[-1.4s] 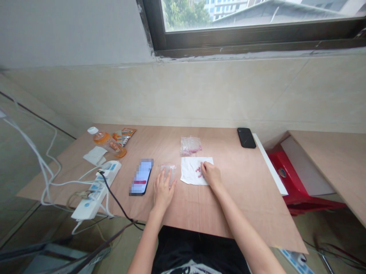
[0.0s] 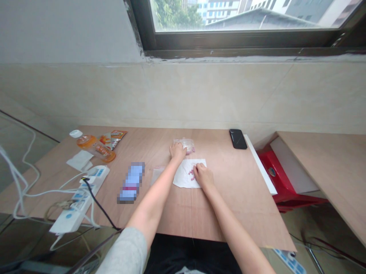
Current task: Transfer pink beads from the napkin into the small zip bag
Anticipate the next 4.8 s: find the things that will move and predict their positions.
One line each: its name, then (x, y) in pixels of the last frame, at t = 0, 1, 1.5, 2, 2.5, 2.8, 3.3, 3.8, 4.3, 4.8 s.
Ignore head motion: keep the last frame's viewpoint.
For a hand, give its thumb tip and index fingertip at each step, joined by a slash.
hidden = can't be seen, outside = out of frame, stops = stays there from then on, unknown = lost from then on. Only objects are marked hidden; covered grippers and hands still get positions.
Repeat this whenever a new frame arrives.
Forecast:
small clear zip bag: (185, 145) (178, 171) (180, 185) (190, 182) (186, 183) (190, 189) (187, 186) (191, 193) (187, 189) (187, 191)
left hand: (186, 147)/(183, 147) (172, 168)/(172, 170) (174, 177)/(171, 179) (193, 192)/(193, 189) (191, 193)/(193, 194) (191, 197)/(192, 199) (180, 189)/(180, 198) (199, 207)/(188, 178) (193, 197)/(188, 180) (184, 202)/(178, 182)
right hand: (195, 167)/(197, 170) (195, 167)/(196, 169) (190, 176)/(191, 182) (193, 181)/(192, 186) (191, 188)/(192, 196) (193, 192)/(196, 201) (194, 187)/(196, 194) (197, 196)/(201, 202) (188, 196)/(189, 196) (196, 181)/(188, 183)

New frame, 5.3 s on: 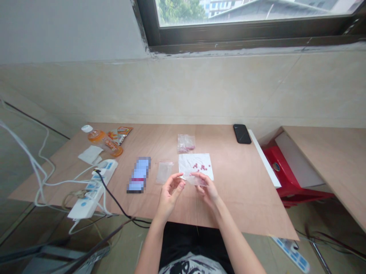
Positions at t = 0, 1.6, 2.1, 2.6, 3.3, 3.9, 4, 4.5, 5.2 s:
small clear zip bag: (193, 180) (173, 174) (160, 172) (158, 168) stops
left hand: (184, 183)/(183, 175) (177, 183)/(176, 176) (168, 180)/(163, 171) (178, 180)/(171, 167) unknown
right hand: (200, 175)/(191, 175) (195, 165)/(197, 174) (196, 161)/(197, 168) (195, 162)/(197, 166) (195, 162)/(197, 165) (194, 162)/(197, 166) (194, 161)/(197, 165) (217, 162)/(216, 171) (218, 167)/(220, 177)

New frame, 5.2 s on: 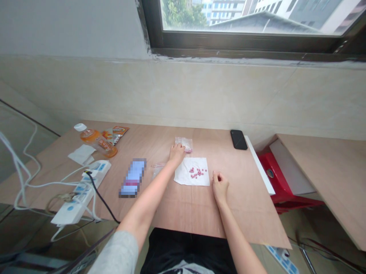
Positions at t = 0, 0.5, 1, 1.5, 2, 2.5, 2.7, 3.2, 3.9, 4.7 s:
small clear zip bag: (184, 145) (183, 146) (186, 178) (191, 176) (195, 182) (196, 186) (196, 186) (189, 183) (190, 189) (188, 187)
left hand: (186, 150)/(186, 150) (183, 153)/(183, 151) (175, 177)/(175, 176) (181, 179)/(182, 178) (189, 189)/(192, 189) (191, 192)/(193, 194) (190, 192)/(193, 195) (186, 192)/(187, 195) (183, 191)/(185, 194) (189, 194)/(189, 197)
right hand: (215, 172)/(216, 182) (215, 172)/(216, 182) (198, 177)/(195, 182) (199, 184)/(198, 190) (191, 192)/(190, 197) (192, 195)/(190, 200) (192, 195)/(191, 201) (191, 193)/(190, 200) (198, 191)/(197, 199) (189, 193)/(183, 191)

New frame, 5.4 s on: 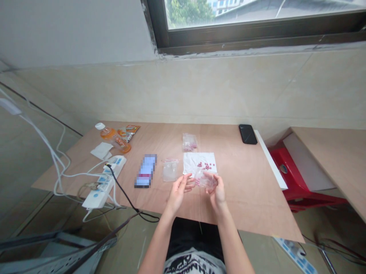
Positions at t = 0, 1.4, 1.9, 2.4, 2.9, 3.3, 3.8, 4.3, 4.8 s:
small clear zip bag: (202, 179) (200, 182) (178, 159) (166, 166) (169, 166) (171, 162) stops
left hand: (187, 175)/(192, 175) (191, 183)/(192, 182) (174, 173)/(171, 173) (172, 176)/(167, 179) (173, 178)/(171, 185) (177, 168)/(178, 159) (183, 166)/(179, 158) (189, 145)/(187, 145) (189, 146)/(188, 147)
right hand: (213, 175)/(206, 173) (202, 176)/(201, 183) (206, 168)/(208, 179) (204, 160)/(205, 166) stops

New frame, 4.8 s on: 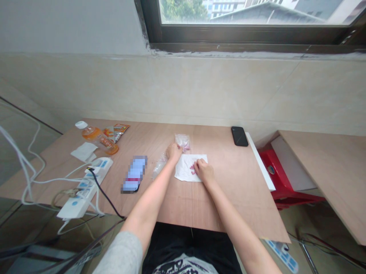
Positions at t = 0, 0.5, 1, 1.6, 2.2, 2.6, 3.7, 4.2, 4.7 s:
small clear zip bag: (182, 142) (184, 143) (180, 175) (182, 182) (186, 184) (186, 187) (189, 186) (193, 189) (189, 188)
left hand: (181, 148)/(180, 148) (182, 149)/(182, 150) (175, 171)/(173, 173) (176, 176)/(173, 178) (177, 175)/(173, 177) (178, 176)/(175, 177) (192, 190)/(191, 201) (187, 190)/(186, 198) (188, 190)/(188, 197)
right hand: (196, 163)/(197, 166) (196, 163)/(197, 166) (197, 164)/(197, 166) (197, 163)/(198, 165) (198, 177)/(198, 185) (196, 187)/(198, 191) (192, 194)/(195, 202) (201, 186)/(204, 193) (190, 194)/(182, 193)

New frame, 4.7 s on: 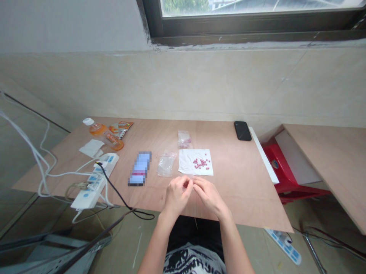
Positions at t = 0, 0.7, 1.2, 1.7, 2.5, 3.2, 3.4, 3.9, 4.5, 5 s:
small clear zip bag: (193, 180) (196, 177) (197, 176) (197, 175) (194, 178) (193, 177) (192, 175) (177, 163) (167, 161) (167, 161)
left hand: (192, 181)/(192, 188) (185, 173)/(189, 172) (190, 177)/(190, 173) (189, 178)/(189, 172) (194, 186)/(191, 169) (188, 183)/(191, 182) (187, 182)/(190, 181) (169, 176)/(170, 172) (174, 180)/(169, 171) (179, 171)/(174, 160)
right hand: (194, 185)/(186, 184) (206, 171)/(198, 171) (204, 172)/(198, 172) (201, 174)/(198, 172) (197, 175)/(193, 173) (199, 174)/(196, 174) (198, 174)/(196, 177) (204, 162)/(204, 173) (204, 154)/(206, 161) (202, 156)/(204, 162)

